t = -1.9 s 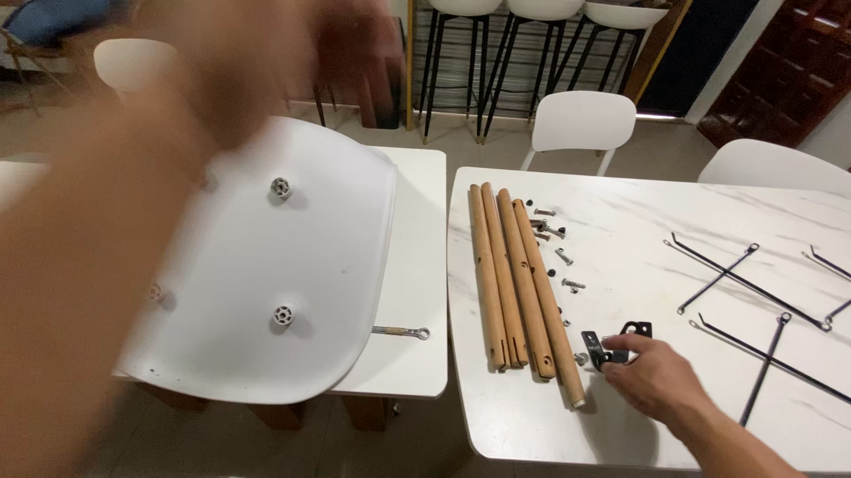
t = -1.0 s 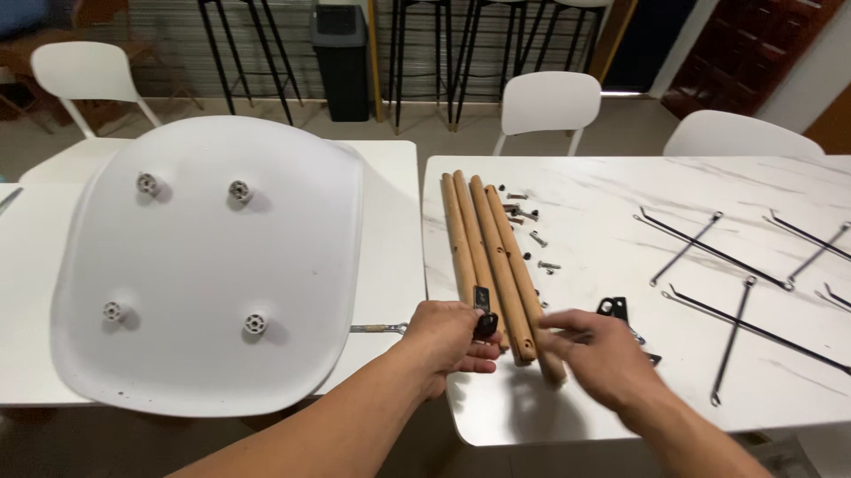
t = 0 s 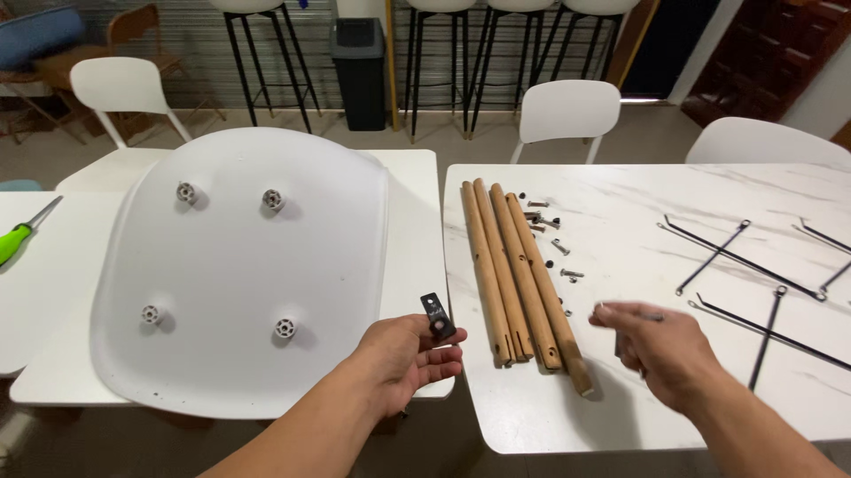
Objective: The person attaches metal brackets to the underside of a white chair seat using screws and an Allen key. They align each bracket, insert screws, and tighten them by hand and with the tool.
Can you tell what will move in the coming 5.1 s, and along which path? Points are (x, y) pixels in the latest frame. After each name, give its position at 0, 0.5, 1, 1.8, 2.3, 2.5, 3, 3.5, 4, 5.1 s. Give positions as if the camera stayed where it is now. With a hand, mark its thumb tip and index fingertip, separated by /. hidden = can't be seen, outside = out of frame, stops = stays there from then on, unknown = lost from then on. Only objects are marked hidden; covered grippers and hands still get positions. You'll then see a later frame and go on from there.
black metal L-bracket: (437, 317) (372, 323) (162, 226) (190, 190) (195, 190) (198, 193) (188, 195) (184, 198) (179, 197) (182, 190)
short silver screw: (596, 315) (502, 314) (343, 298) (221, 285) (198, 211) (200, 200) (202, 200) (210, 193) (211, 191) (202, 192)
silver Allen key: (648, 319) (552, 309) (391, 289) (262, 278) hidden hidden hidden (242, 186) (238, 184) hidden
left hand: (437, 323)/(450, 331) (372, 327)/(386, 334) (167, 225)/(174, 233) (182, 186)/(170, 180) (180, 184)/(186, 180) (186, 192)/(190, 188) (191, 207)/(186, 199) (186, 211)/(180, 208) (184, 207)/(183, 208) (187, 201)/(187, 196)
right hand: (608, 312)/(601, 319) (512, 299)/(506, 318) (340, 292)/(350, 291) (213, 282)/(234, 281) (190, 214)/(203, 206) (195, 205)/(204, 195) (198, 201)/(206, 184) (210, 192)/(219, 192) (212, 192)/(220, 199) (206, 188)/(209, 194)

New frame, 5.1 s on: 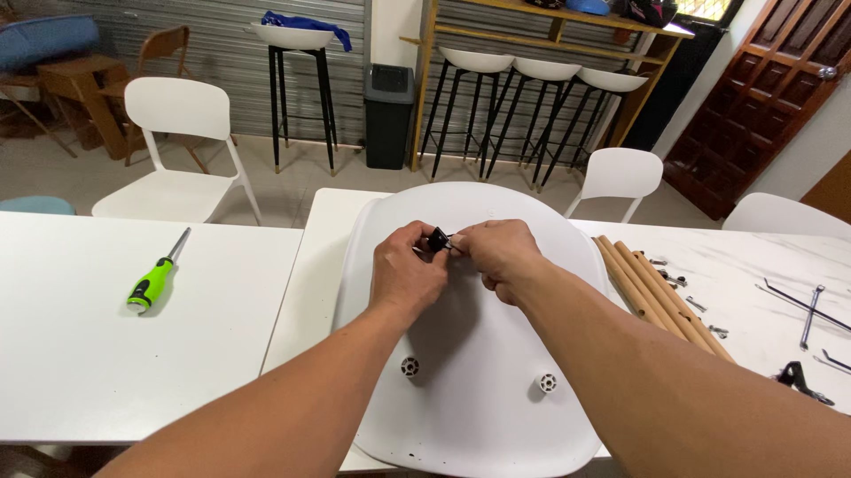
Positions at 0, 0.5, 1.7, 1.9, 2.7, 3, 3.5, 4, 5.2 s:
silver Allen key: hidden hidden hidden hidden (523, 303) (526, 302) (515, 267) (490, 228) (473, 229)
right hand: (458, 240)/(456, 246) (457, 240)/(469, 258) (456, 240)/(463, 265) (456, 239)/(465, 263) (512, 279)/(496, 277) (513, 290)/(504, 295) (510, 263)/(504, 259) (512, 210)/(507, 218) (485, 226)/(489, 222)

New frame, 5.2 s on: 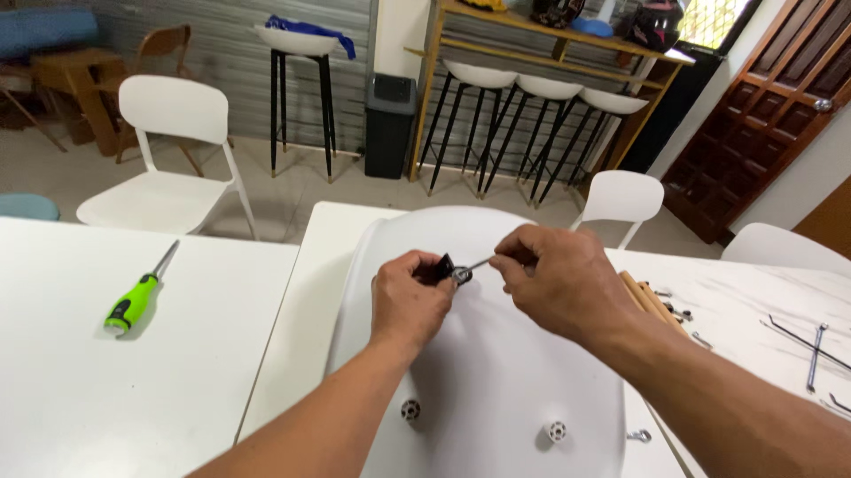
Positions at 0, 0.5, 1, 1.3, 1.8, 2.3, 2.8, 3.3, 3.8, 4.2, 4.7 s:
right hand: (496, 262)/(500, 256) (471, 273)/(473, 276) (482, 256)/(494, 269) (480, 263)/(486, 255) (481, 268)/(473, 256) (477, 272)/(479, 261) (487, 259)/(486, 242) (494, 256)/(500, 231) (498, 269)/(477, 257) (477, 268)/(471, 258) (480, 240)/(467, 248)

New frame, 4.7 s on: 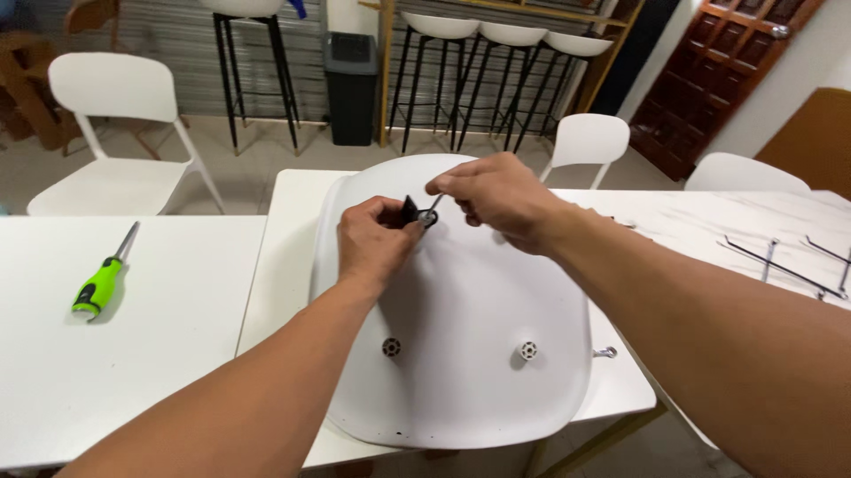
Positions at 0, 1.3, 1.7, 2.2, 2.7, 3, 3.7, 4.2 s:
right hand: (438, 184)/(428, 195) (433, 197)/(429, 185) (435, 194)/(438, 199) (434, 201)/(435, 195) (433, 195)/(435, 196) (435, 191)/(435, 189) (444, 186)/(445, 164) (460, 194)/(440, 197)

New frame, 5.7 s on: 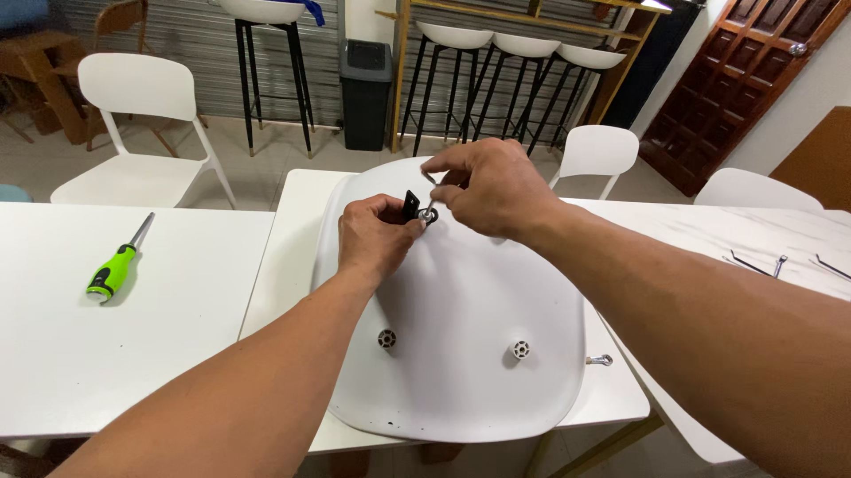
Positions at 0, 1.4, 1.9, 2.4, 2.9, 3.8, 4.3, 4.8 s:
left hand: (419, 225)/(413, 219) (421, 221)/(414, 213) (424, 217)/(413, 213) (422, 210)/(412, 212) (423, 212)/(414, 217) (421, 209)/(413, 208) (418, 220)/(405, 202) (420, 224)/(409, 207)
right hand: (435, 191)/(427, 169) (441, 192)/(437, 187) (432, 188)/(419, 177) (422, 185)/(432, 185) (459, 186)/(432, 183) (432, 205)/(437, 210) (427, 218)/(437, 218) (430, 218)/(439, 217)

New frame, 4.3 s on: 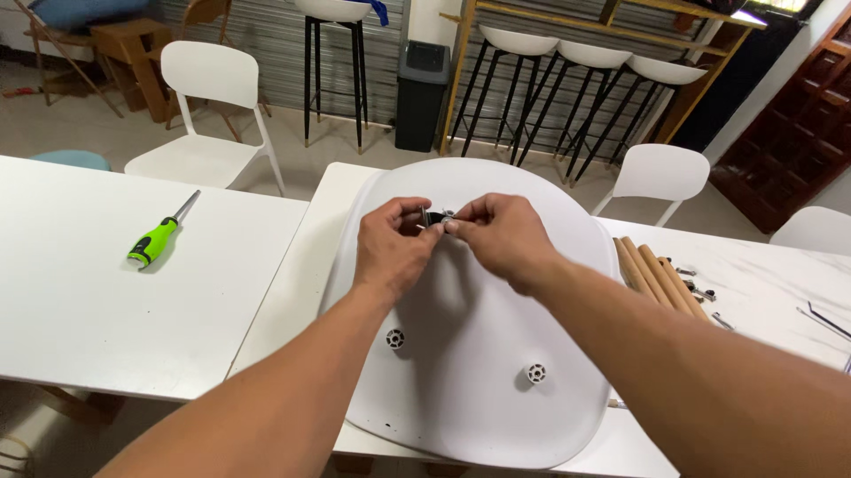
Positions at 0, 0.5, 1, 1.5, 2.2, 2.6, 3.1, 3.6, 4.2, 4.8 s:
right hand: (449, 224)/(461, 225) (452, 225)/(463, 225) (451, 218)/(460, 222) (455, 226)/(456, 216) (455, 224)/(454, 214) (456, 226)/(465, 221) (451, 222)/(463, 221) (454, 218)/(453, 213) (455, 220)/(458, 216) (451, 219)/(458, 206)

